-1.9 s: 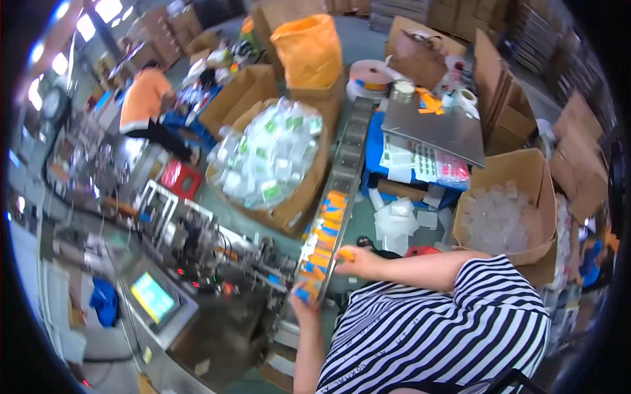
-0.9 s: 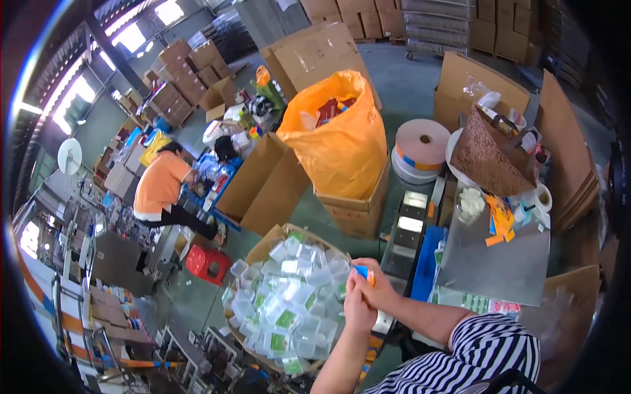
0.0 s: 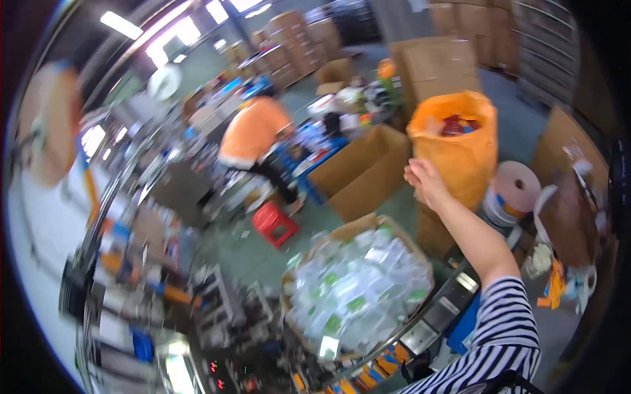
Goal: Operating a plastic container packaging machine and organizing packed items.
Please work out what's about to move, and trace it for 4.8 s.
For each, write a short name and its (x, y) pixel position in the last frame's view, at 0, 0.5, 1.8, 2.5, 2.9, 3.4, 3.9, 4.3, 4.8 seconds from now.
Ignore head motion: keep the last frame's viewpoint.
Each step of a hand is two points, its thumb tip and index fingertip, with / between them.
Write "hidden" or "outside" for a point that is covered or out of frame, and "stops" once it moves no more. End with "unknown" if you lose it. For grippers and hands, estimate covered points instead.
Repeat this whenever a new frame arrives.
right hand: (417, 170)/(412, 168) outside unknown

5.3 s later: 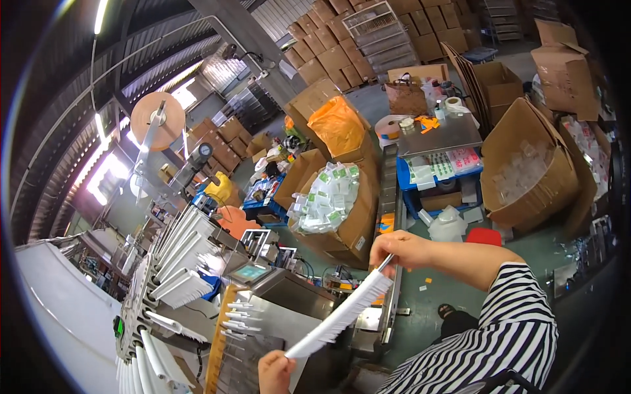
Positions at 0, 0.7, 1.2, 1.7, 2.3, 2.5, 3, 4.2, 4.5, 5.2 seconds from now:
long metal transfer rod: (340, 310) (352, 168) (380, 119) (429, 106) (426, 104) (425, 105) (452, 118) (370, 176) (305, 187) (233, 170)
row of white floss picks: (340, 318) (348, 164) (378, 114) (425, 107) (423, 108) (420, 100) (450, 113) (364, 183) (306, 193) (234, 179)
left hand: (290, 355)/(291, 353) (374, 195)/(377, 195) (399, 146)/(402, 145) (336, 123)/(327, 115) (374, 93)/(374, 79) (391, 96)/(394, 87) (411, 114)/(413, 108) (335, 221)/(317, 209) (276, 229)/(259, 221) (219, 204)/(204, 205)
right hand: (381, 249)/(373, 264) (388, 174)/(389, 182) (403, 143)/(399, 146) (454, 123)/(451, 130) (457, 118)/(452, 124) (462, 116)/(458, 126) (490, 122)/(486, 134) (411, 137)/(408, 147) (349, 146)/(346, 153) (255, 141)/(253, 147)

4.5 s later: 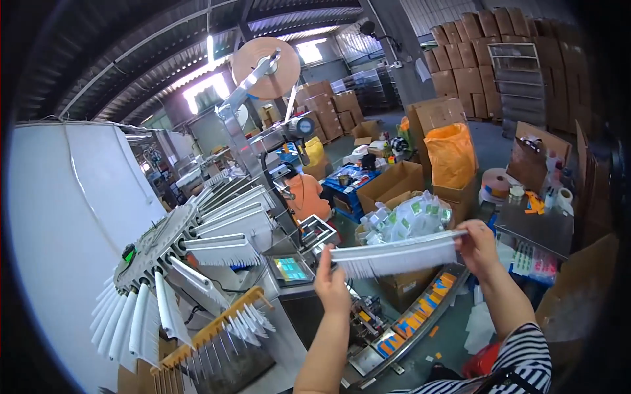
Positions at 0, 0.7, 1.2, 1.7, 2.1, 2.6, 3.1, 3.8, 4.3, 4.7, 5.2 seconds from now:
long metal transfer rod: (399, 244) (329, 165) (300, 160) (297, 165) (267, 182) (243, 200) (244, 202) (358, 186) (368, 271) (340, 352) (249, 379)
row of white floss picks: (396, 258) (324, 177) (296, 175) (294, 177) (262, 196) (238, 213) (238, 215) (236, 211) (236, 211) (236, 211) hidden
left hand: (341, 268)/(328, 248) (295, 193)/(278, 185) (270, 190)/(252, 181) (312, 226)/(288, 219) (310, 335)/(301, 330) (305, 358)/(298, 354) (301, 355)/(293, 352) (337, 297)/(341, 295) (375, 285)/(380, 292) (328, 367)/(332, 357) (232, 323)/(237, 316)
right hand: (471, 223)/(464, 229) (368, 145)/(363, 150) (335, 139)/(330, 144) (330, 144)/(326, 150) (299, 162)/(294, 169) (277, 180)/(275, 187) (275, 184)/(274, 191) (366, 175)/(364, 178) (394, 263)/(388, 248) (377, 381)/(366, 374) outside/(262, 393)

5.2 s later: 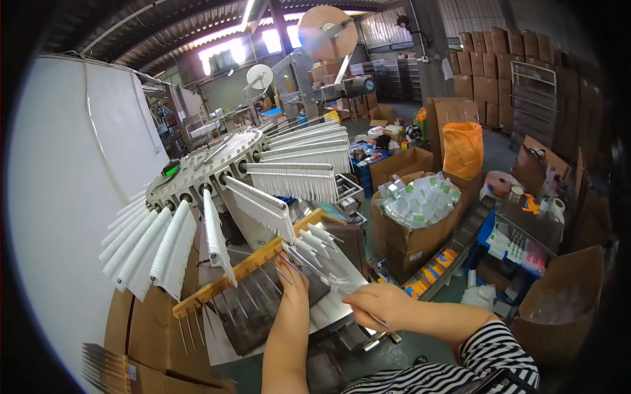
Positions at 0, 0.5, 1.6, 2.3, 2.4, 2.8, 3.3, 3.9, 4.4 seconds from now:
long metal transfer rod: (335, 287) (345, 292) (372, 296) (375, 279) (371, 280) (382, 289) (386, 286) (394, 289) (371, 268)
row of white floss picks: hidden (329, 284) (347, 283) (360, 276) (353, 275) (365, 283) (365, 278) (371, 280) (353, 268)
left hand: (282, 250)/(286, 243) (310, 277)/(313, 270) (294, 243)/(302, 234) (297, 236)/(305, 227) (298, 239)/(306, 231) (296, 240)/(302, 232) (301, 234)/(307, 227) (300, 237)/(305, 233) (307, 245)/(312, 243)
right hand: (361, 307)/(352, 299) (370, 312)/(363, 303) (399, 318)/(390, 309) (403, 296)/(396, 290) (397, 299)/(389, 292) (412, 314)/(406, 305) (412, 302)/(405, 298) (420, 306)/(413, 300) (402, 292)/(401, 286)

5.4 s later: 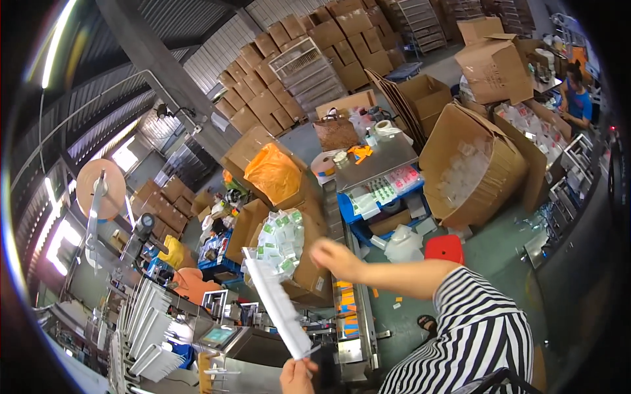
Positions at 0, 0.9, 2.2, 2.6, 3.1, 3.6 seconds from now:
long metal transfer rod: (279, 307) (307, 292) (269, 258) (197, 235) (160, 249) (150, 273)
row of white floss picks: (275, 304) (308, 300) (270, 280) (198, 248) (161, 261) (153, 283)
left hand: (302, 363)/(310, 366) (262, 334)/(248, 323) (259, 338)/(225, 326) (297, 372)/(275, 373) (290, 380)/(272, 390) (296, 382)/(277, 385)
right hand: (315, 264)/(312, 263) (377, 258)/(378, 270) (304, 212)/(300, 220) (218, 200)/(216, 206) (173, 221)/(171, 227) (157, 242)/(158, 248)

